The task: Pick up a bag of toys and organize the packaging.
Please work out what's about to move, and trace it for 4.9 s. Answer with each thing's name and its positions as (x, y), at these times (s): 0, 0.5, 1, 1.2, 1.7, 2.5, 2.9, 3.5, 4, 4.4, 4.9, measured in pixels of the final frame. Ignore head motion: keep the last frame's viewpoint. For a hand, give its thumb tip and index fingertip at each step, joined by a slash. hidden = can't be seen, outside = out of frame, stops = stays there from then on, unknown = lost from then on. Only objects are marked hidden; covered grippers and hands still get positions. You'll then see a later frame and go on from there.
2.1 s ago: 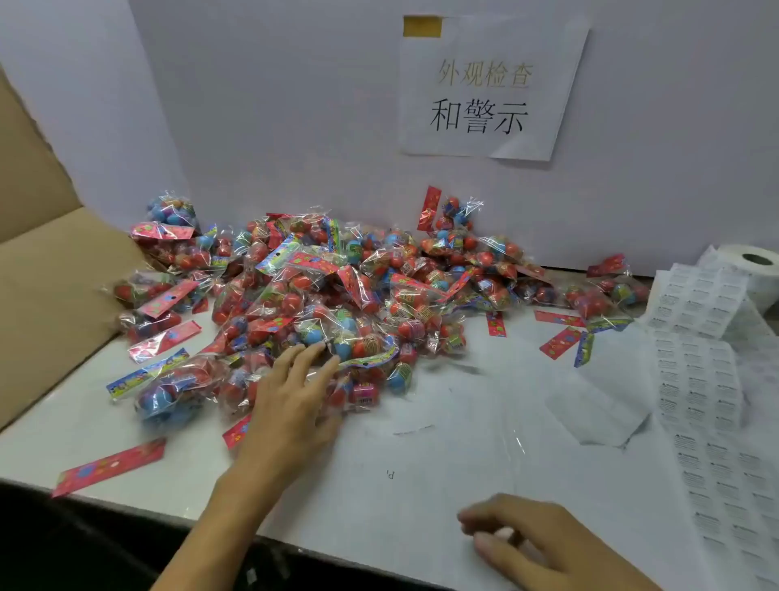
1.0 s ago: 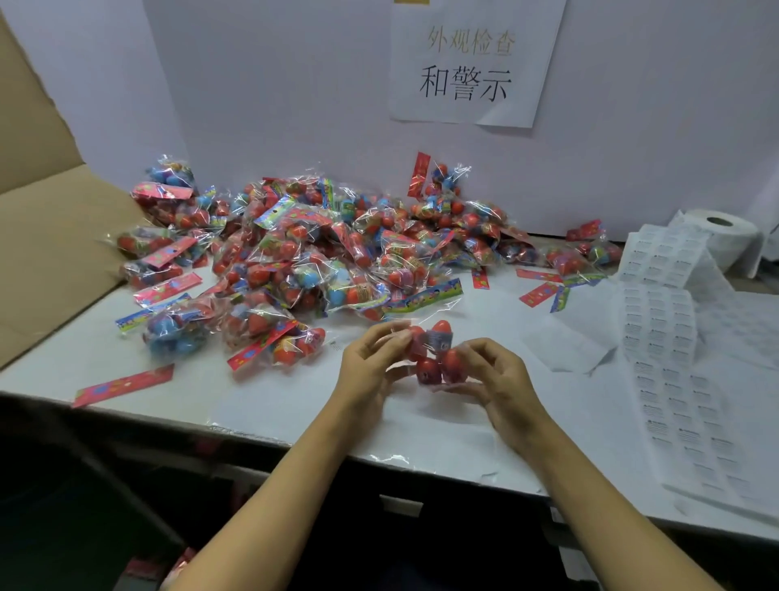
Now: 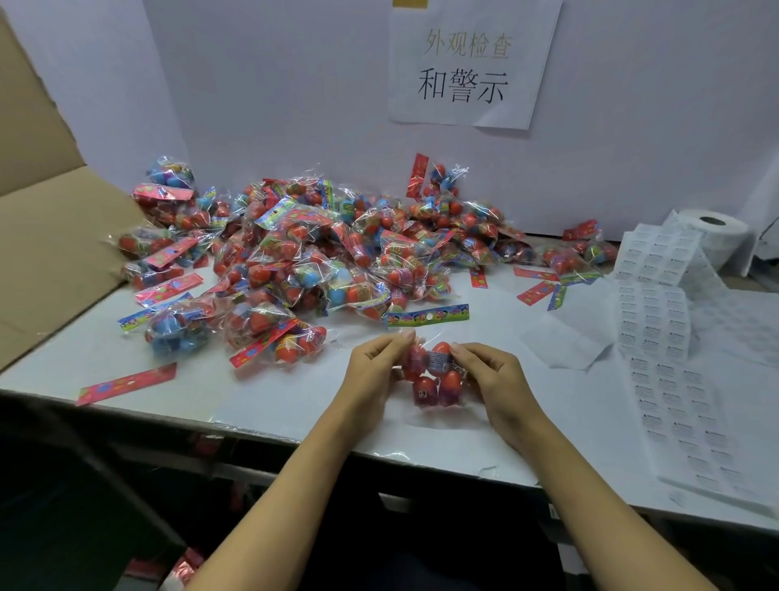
clear bag of red toy eggs with one blue egg: (432, 366) (438, 378) (445, 382) (445, 380) (446, 376) (460, 348) (438, 365) (438, 375) (430, 366) (428, 364) (428, 357)
left hand: (418, 331)/(428, 346) (431, 355)/(432, 359) (437, 354)/(438, 361) (433, 352)/(439, 358) (430, 345)/(439, 348) (419, 343)/(422, 331) (429, 349)/(431, 352) (427, 354)/(432, 359) (415, 344)/(423, 352) (411, 339)/(419, 348) (406, 335)/(412, 342)
right hand: (451, 345)/(437, 349) (443, 352)/(433, 361) (446, 356)/(439, 363) (446, 354)/(438, 360) (451, 348)/(442, 358) (458, 343)/(457, 334) (460, 332)/(440, 358) (451, 346)/(441, 359) (457, 340)/(444, 360) (459, 342)/(442, 360) (427, 378)/(440, 335)

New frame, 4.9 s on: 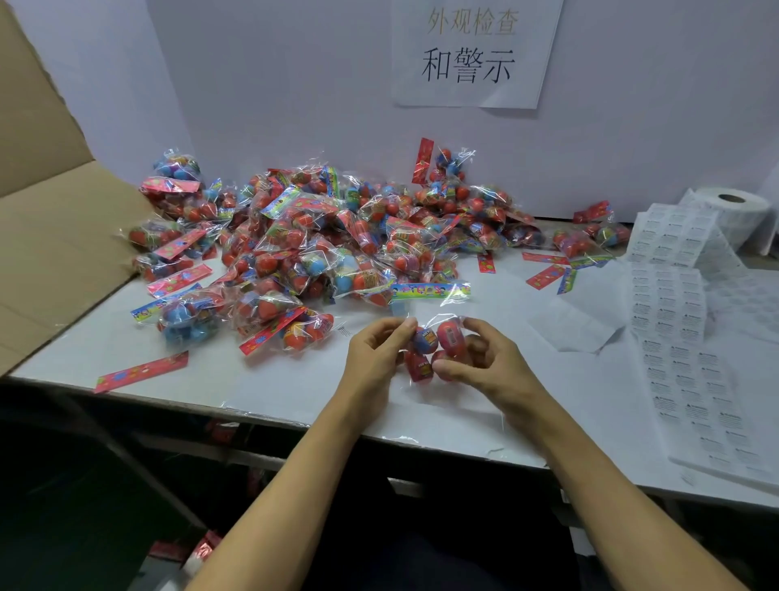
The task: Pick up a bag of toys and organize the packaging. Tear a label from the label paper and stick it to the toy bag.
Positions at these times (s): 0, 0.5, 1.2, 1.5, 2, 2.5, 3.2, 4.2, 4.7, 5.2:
clear bag of red toy eggs with one blue egg: (435, 341) (450, 323) (448, 313) (440, 303) (439, 323) (463, 323) (432, 374) (437, 344) stops
long white strip of labels: (668, 324) (668, 324) (668, 324) (668, 324) (668, 324) (668, 324) (668, 324) (668, 324) (650, 329) (634, 337)
left hand: (413, 320)/(419, 327) (450, 356)/(442, 311) (430, 352)/(441, 337) (426, 337)/(427, 325) (425, 332)/(410, 326) (435, 353)/(423, 332) (434, 349)/(433, 351) (425, 318)/(407, 287) (543, 383)/(527, 378) (579, 417)/(578, 400)
right hand: (434, 362)/(447, 320) (451, 344)/(458, 315) (454, 349)/(448, 359) (455, 338)/(452, 341) (456, 333)/(479, 350) (497, 302)/(460, 333) (443, 346)/(447, 365) (536, 305)/(530, 327) (640, 420)/(625, 363) (618, 416)/(620, 385)

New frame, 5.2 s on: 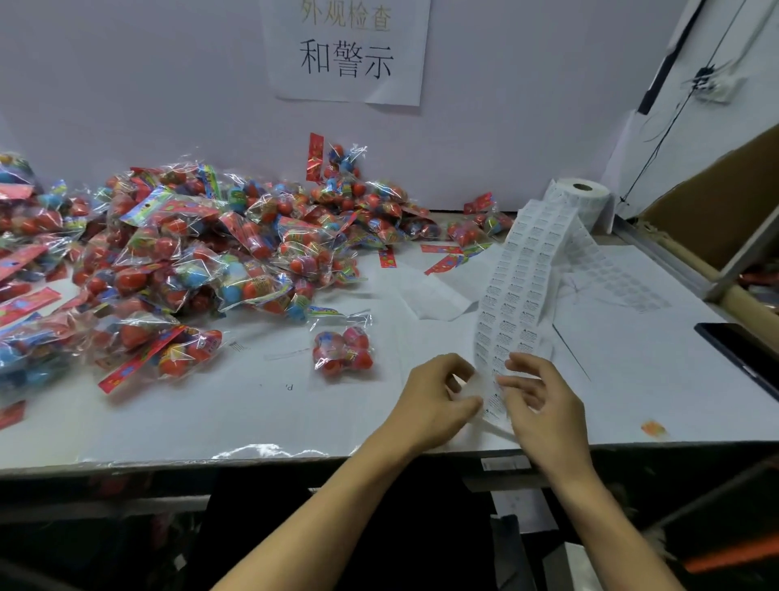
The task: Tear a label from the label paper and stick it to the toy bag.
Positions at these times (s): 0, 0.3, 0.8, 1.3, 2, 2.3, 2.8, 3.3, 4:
long white strip of labels: (510, 317) (515, 313) (511, 303) (516, 309) (512, 310) (509, 312) (521, 324) (522, 333) (514, 325)
left hand: (474, 397)/(472, 381) (466, 368)/(474, 368) (478, 393)/(454, 317) (487, 394)/(466, 335) (481, 398)/(460, 326) (483, 399)/(474, 345) (516, 454)/(514, 415) (519, 491)/(524, 434) (358, 335)/(371, 342)
right hand: (507, 389)/(506, 361) (497, 383)/(496, 376) (508, 363)/(538, 344) (521, 360)/(551, 335) (479, 398)/(485, 395) (520, 358)/(524, 370) (518, 353)/(520, 362) (504, 339)/(505, 347) (373, 354)/(374, 346)

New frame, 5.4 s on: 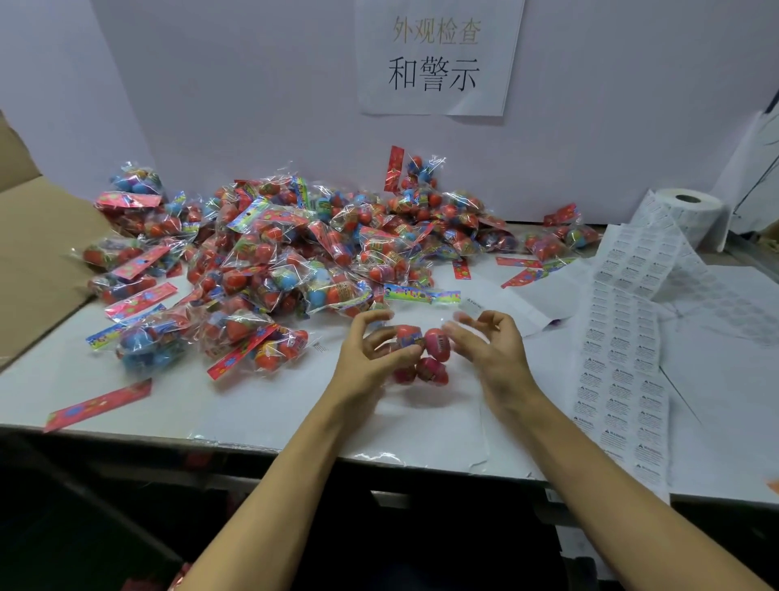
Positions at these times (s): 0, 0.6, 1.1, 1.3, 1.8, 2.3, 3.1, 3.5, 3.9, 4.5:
clear bag of red toy eggs with one blue egg: (421, 345) (427, 352) (406, 336) (407, 337) (407, 335) (407, 336) (406, 336) (405, 337) (425, 351) (501, 423)
left hand: (425, 352)/(399, 319) (438, 370)/(422, 332) (413, 341)/(410, 324) (411, 348)/(413, 325) (429, 365)/(411, 327) (433, 369)/(416, 327) (421, 356)/(413, 329) (418, 354)/(413, 330) (438, 376)/(431, 341) (499, 406)/(495, 382)
right hand: (443, 326)/(473, 316) (449, 324)/(489, 321) (447, 356)/(451, 365) (435, 360)/(439, 371) (434, 358)/(439, 369) (427, 352)/(436, 361) (434, 358)/(433, 359) (431, 365)/(429, 359) (449, 342)/(449, 331) (529, 395)/(524, 400)

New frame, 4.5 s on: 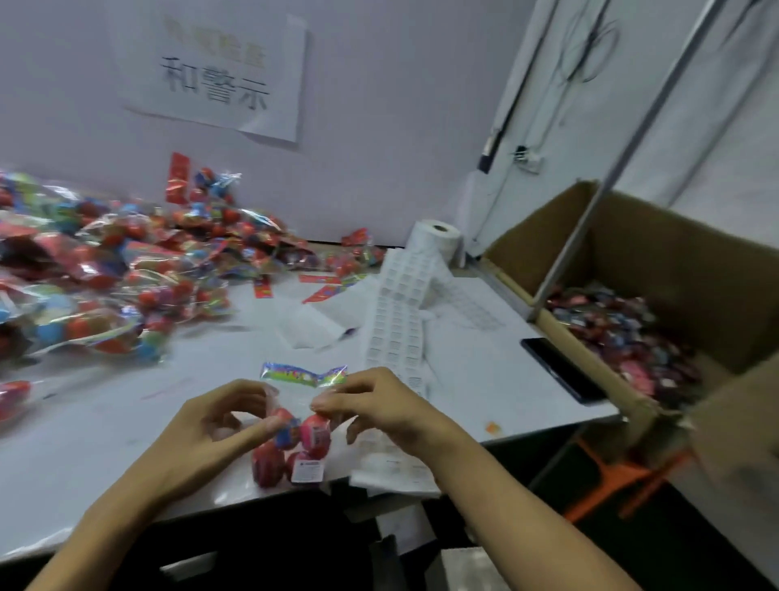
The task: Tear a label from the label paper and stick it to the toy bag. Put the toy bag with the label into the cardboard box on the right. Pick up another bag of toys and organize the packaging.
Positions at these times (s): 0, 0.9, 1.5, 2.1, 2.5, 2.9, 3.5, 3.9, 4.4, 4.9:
clear bag of red and blue-green toy eggs: (75, 324) (75, 324) (75, 324) (45, 332) (156, 367) (173, 422) (186, 405) stops
left hand: (286, 420)/(282, 397) (248, 387)/(257, 388) (117, 381)/(107, 364) (47, 351)/(43, 354) (139, 377)/(80, 331) (166, 390)/(139, 338) (168, 379)/(176, 382) (166, 387)/(169, 386) (172, 392)/(173, 384) (168, 388)/(169, 370)
right hand: (315, 402)/(312, 408) (342, 346)/(343, 355) (218, 363)/(210, 369) (221, 364)/(210, 372) (259, 336)/(241, 346) (193, 377)/(185, 388) (218, 353)/(205, 378) (190, 374)/(194, 398) (198, 367)/(197, 394) (201, 370)/(193, 390)

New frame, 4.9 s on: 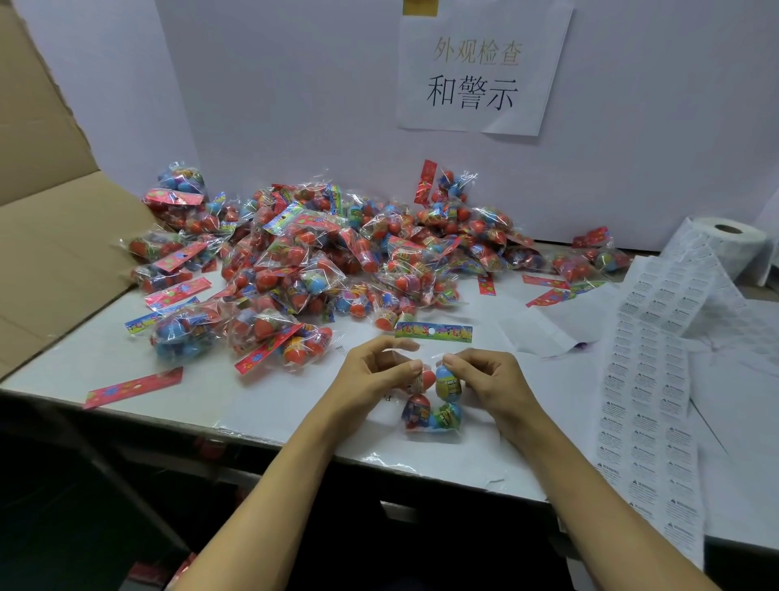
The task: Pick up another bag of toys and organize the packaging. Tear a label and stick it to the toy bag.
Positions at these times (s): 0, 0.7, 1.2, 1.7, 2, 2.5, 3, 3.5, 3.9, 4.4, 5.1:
long white strip of labels: (645, 381) (645, 381) (645, 381) (645, 381) (645, 381) (645, 381) (645, 381) (645, 381) (645, 381) (645, 381) (668, 392)
clear bag of red and blue-green toy eggs: (432, 385) (427, 353) (429, 364) (431, 368) (450, 347) (423, 360) (429, 376) (434, 381) (442, 354) stops
left hand: (418, 363)/(418, 347) (386, 318)/(420, 348) (419, 353)/(406, 339) (415, 359)/(408, 342) (419, 361)/(403, 361) (424, 365)/(425, 346) (419, 356)/(421, 360) (425, 362)/(418, 344) (457, 404)/(447, 379) (563, 514)/(562, 520) (588, 516)/(604, 513)
right hand: (442, 353)/(435, 369) (421, 384)/(431, 357) (442, 351)/(433, 348) (453, 345)/(439, 356) (471, 333)/(458, 341) (463, 332)/(444, 360) (450, 345)/(439, 367) (443, 352)/(446, 371) (500, 319)/(491, 323) (552, 328)/(510, 328) (623, 262)/(586, 265)

